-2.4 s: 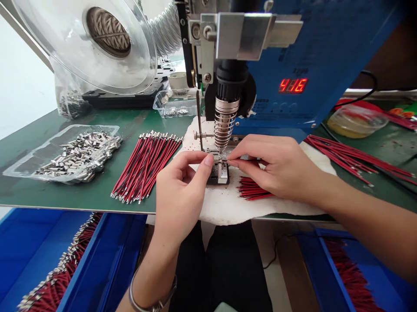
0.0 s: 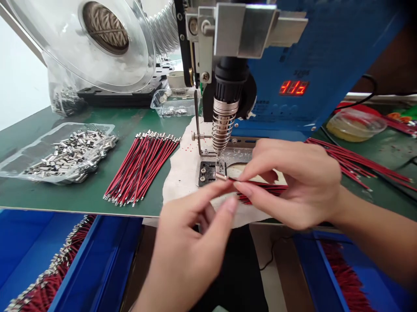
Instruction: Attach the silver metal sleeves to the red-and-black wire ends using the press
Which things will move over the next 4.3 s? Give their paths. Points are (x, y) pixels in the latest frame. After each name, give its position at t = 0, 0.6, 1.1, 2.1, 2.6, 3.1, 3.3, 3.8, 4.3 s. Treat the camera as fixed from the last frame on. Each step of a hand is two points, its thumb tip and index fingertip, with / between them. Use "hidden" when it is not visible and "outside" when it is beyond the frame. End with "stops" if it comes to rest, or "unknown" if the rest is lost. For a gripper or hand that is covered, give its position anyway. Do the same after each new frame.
red-and-black wire with silver sleeve: (251, 183) (171, 188) hidden hidden hidden hidden hidden hidden hidden
red-and-black wire: hidden hidden hidden (264, 172) (261, 162) (249, 162) stops
silver metal sleeve: hidden hidden hidden hidden hidden hidden (182, 151) (210, 158) (212, 160)
left hand: (234, 195)/(241, 192) (181, 181)/(173, 197) (162, 153)/(141, 170) (91, 149)/(81, 148) (102, 146)/(88, 156) unknown
right hand: (240, 184)/(246, 191) (252, 179)/(252, 180) (253, 180)/(248, 184) (249, 176)/(245, 179) (242, 166)/(235, 167) (235, 165)/(228, 168) (232, 165)/(228, 166) (227, 166)/(232, 172) (228, 164)/(235, 172)

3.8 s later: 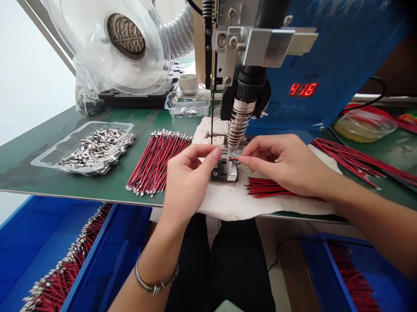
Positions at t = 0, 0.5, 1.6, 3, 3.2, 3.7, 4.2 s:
right hand: (239, 161)/(243, 167) (239, 160)/(245, 167) (246, 161)/(247, 165) (251, 161)/(244, 167) (250, 162)/(242, 169) stops

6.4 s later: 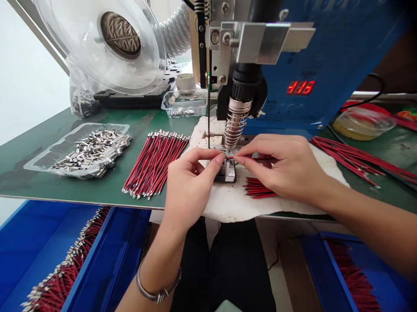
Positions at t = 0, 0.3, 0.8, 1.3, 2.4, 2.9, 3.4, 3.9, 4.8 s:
left hand: (226, 156)/(223, 159) (226, 156)/(222, 158) (225, 156)/(222, 158) (224, 155)/(223, 157) (224, 155)/(221, 159) (225, 156)/(222, 161) (225, 155)/(222, 160) (217, 150)/(218, 165) (218, 149)/(218, 167)

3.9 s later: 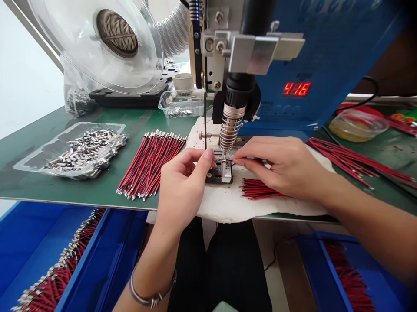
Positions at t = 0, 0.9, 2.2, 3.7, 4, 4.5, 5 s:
red-and-black wire: (251, 159) (251, 159) (217, 219) hidden hidden hidden hidden
silver metal sleeve: (225, 160) (225, 161) (205, 152) hidden hidden hidden hidden
red-and-black wire: hidden hidden hidden hidden hidden (264, 172) (254, 156)
left hand: (213, 151)/(215, 166) (214, 150)/(215, 168) (217, 187)/(222, 206) (114, 141)/(106, 143) (104, 150)/(102, 149) (114, 138)/(100, 154) (182, 152)/(177, 150)
right hand: (243, 159)/(235, 167) (244, 160)/(236, 167) (247, 179)/(243, 187) (261, 181)/(261, 186) (258, 181)/(258, 187) (257, 175)/(253, 178) (239, 158)/(241, 161)

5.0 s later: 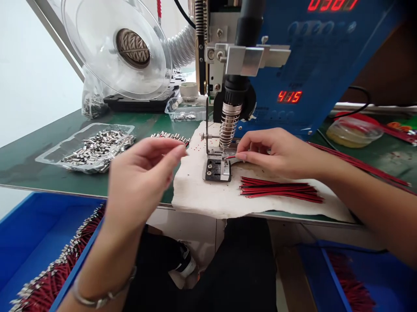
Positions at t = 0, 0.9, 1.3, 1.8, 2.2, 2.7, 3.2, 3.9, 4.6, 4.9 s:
silver metal sleeve: (187, 148) (221, 154) (223, 155) stops
left hand: (185, 148)/(181, 147) (220, 154)/(217, 154) (221, 154)/(218, 156) (222, 154)/(218, 155) (221, 155)/(218, 155) (220, 154)/(218, 156) (220, 154)/(218, 155) (220, 157)/(218, 156) (221, 155)/(218, 160) (221, 156)/(218, 159)
right hand: (237, 156)/(239, 161) (232, 160)/(234, 164) (231, 158)/(234, 163) (230, 158)/(234, 164) (230, 158)/(234, 164) (230, 158)/(234, 165) (230, 158)/(234, 164) (230, 158)/(234, 165) (236, 158)/(232, 163) (236, 160)/(230, 167)

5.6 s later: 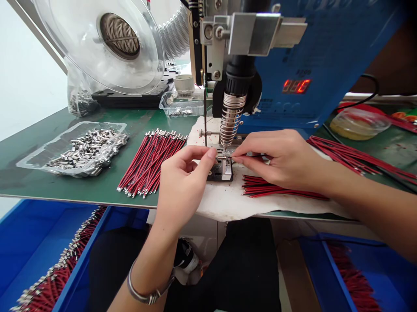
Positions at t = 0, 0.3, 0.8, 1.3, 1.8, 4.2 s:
left hand: (219, 151)/(215, 160) (211, 148)/(211, 165) (211, 148)/(211, 167) (210, 149)/(210, 169) (207, 148)/(209, 169) (110, 139)/(97, 155)
right hand: (239, 159)/(232, 167) (240, 157)/(233, 166) (240, 157)/(234, 165) (239, 158)/(234, 162) (241, 159)/(236, 163) (245, 158)/(243, 160)

